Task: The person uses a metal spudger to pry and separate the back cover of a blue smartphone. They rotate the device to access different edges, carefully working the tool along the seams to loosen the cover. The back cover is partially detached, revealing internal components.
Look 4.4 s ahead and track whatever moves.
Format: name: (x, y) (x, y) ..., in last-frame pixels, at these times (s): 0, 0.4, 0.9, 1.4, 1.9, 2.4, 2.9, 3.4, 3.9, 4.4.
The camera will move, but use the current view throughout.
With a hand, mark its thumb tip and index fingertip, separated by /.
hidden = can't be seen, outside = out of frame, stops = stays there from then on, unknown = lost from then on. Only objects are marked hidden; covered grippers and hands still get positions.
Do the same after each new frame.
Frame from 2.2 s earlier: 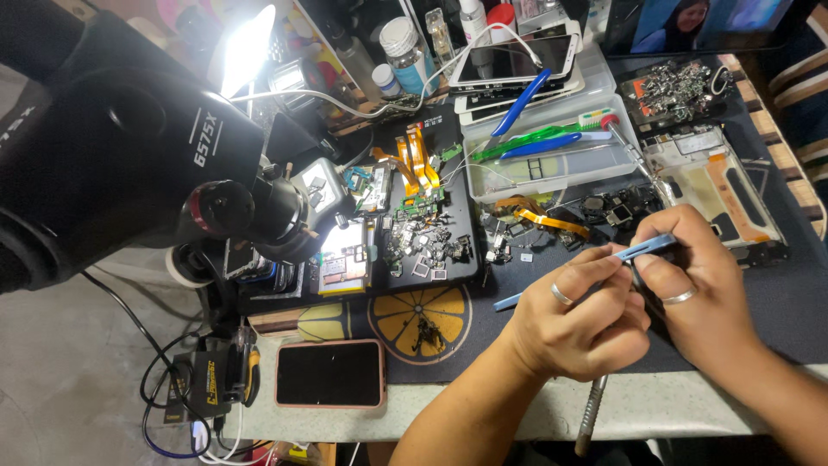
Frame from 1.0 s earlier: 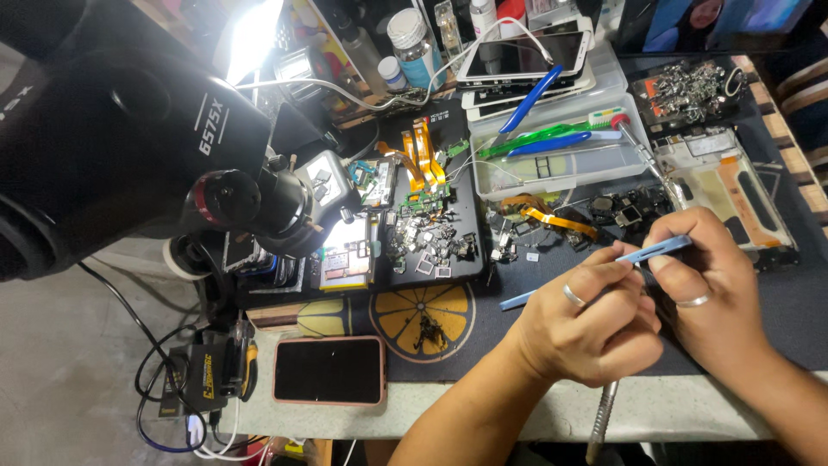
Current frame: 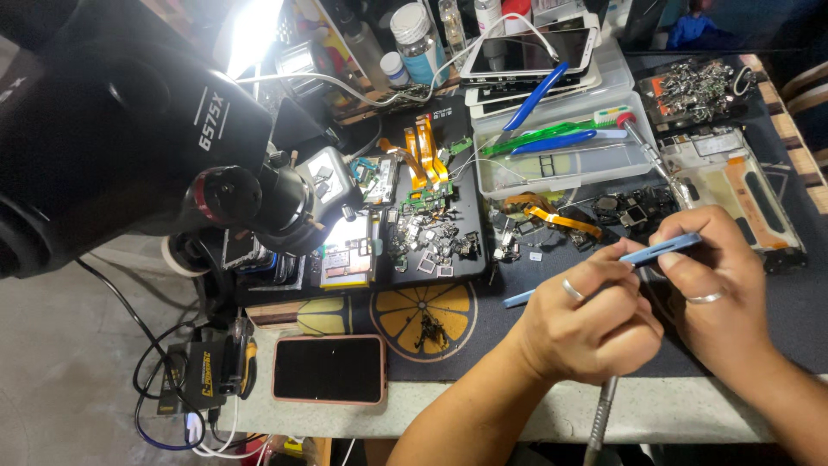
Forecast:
silver craft knife with ribbed handle: (605, 401) (604, 402) (579, 378) (590, 385) (571, 377) (601, 392) (579, 378) (596, 384) (598, 388) (555, 362)
left hand: (652, 305)/(634, 332) (644, 283)/(621, 326) (647, 288)/(629, 303) (648, 288)/(626, 309) (643, 286)/(633, 293) (652, 288)/(621, 312) (646, 287)/(644, 285) (645, 289)/(628, 318) (635, 289)/(621, 311) (632, 283)/(617, 292)

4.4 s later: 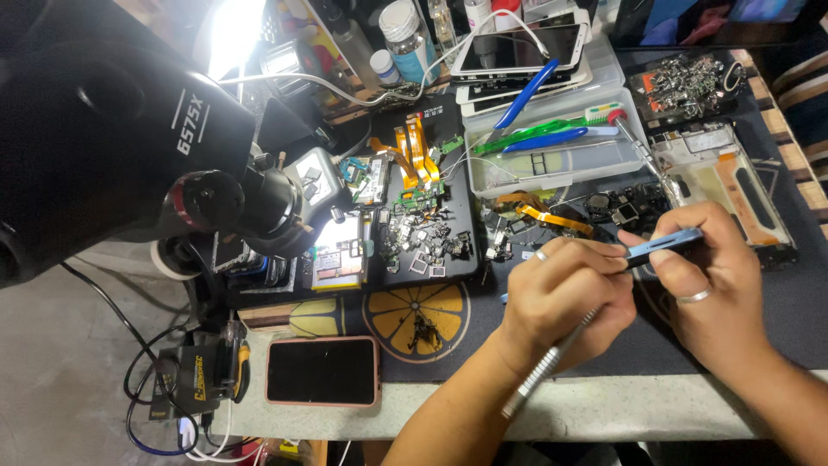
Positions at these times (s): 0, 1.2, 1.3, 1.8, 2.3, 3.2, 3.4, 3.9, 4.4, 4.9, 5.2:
blue smartphone: (638, 252) (641, 250) (639, 250) (635, 249) (620, 248) (595, 248) (589, 248) (587, 245) (580, 229) (595, 240) (620, 263)
silver craft knife with ribbed handle: (549, 361) (553, 371) (548, 363) (552, 362) (531, 361) (576, 377) (577, 373) (578, 372) (565, 363) (552, 349) (569, 342)
flat metal spudger: hidden hidden hidden hidden hidden hidden hidden (626, 60) (696, 195) (723, 223) (717, 217)
left hand: (626, 279)/(611, 290) (626, 281)/(609, 295) (623, 279)/(606, 292) (622, 276)/(607, 286) (586, 258)/(571, 270) (600, 291)/(594, 295) (596, 293)/(587, 298) (599, 286)/(591, 293) (581, 260)/(574, 276) (591, 265)/(580, 268) (610, 281)/(602, 278)
right hand: (655, 253)/(661, 234) (672, 246)/(678, 234) (669, 247)/(677, 236) (659, 246)/(673, 224) (779, 152)/(772, 128) (585, 158)/(581, 143) (588, 146)/(588, 147) (673, 132)/(661, 129) (787, 218)/(756, 226) (775, 236)/(748, 220) (785, 238)/(744, 223)

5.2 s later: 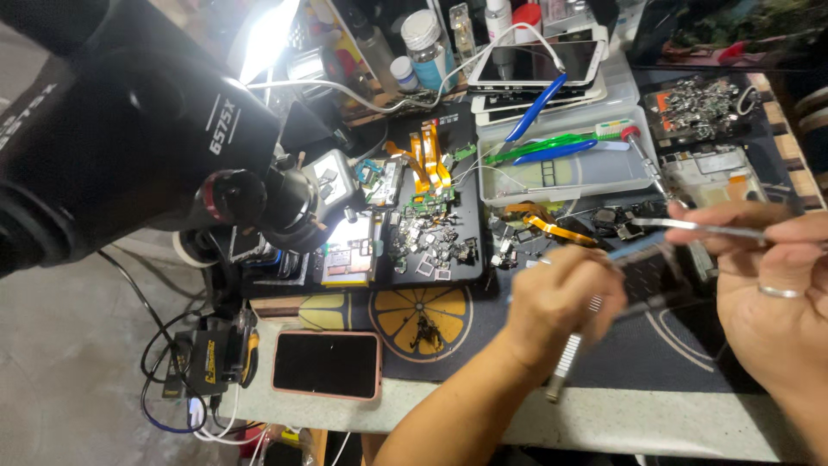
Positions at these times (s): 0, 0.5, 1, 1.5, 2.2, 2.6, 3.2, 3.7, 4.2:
blue smartphone: (629, 272) (599, 247) (593, 254) stops
silver craft knife with ribbed handle: (573, 346) (572, 376) (549, 369) (550, 367) (553, 367) stops
flat metal spudger: (727, 230) (730, 214) (720, 257) (693, 295) (678, 332) (679, 332) (637, 336) (647, 339) (654, 339)
left hand: (617, 289)/(610, 285) (603, 284)/(590, 301) (590, 283)/(586, 286) (593, 286)/(588, 284) (599, 291)/(593, 285) (598, 288)/(589, 285) (599, 293)/(595, 286) stops
right hand: (793, 254)/(754, 238) (818, 236)/(742, 214) (801, 284)/(741, 259) (707, 314)/(702, 283) (669, 343)/(668, 322) (668, 345)/(665, 321) (643, 336)/(638, 304) (649, 329)/(636, 304) (630, 308)/(641, 307)

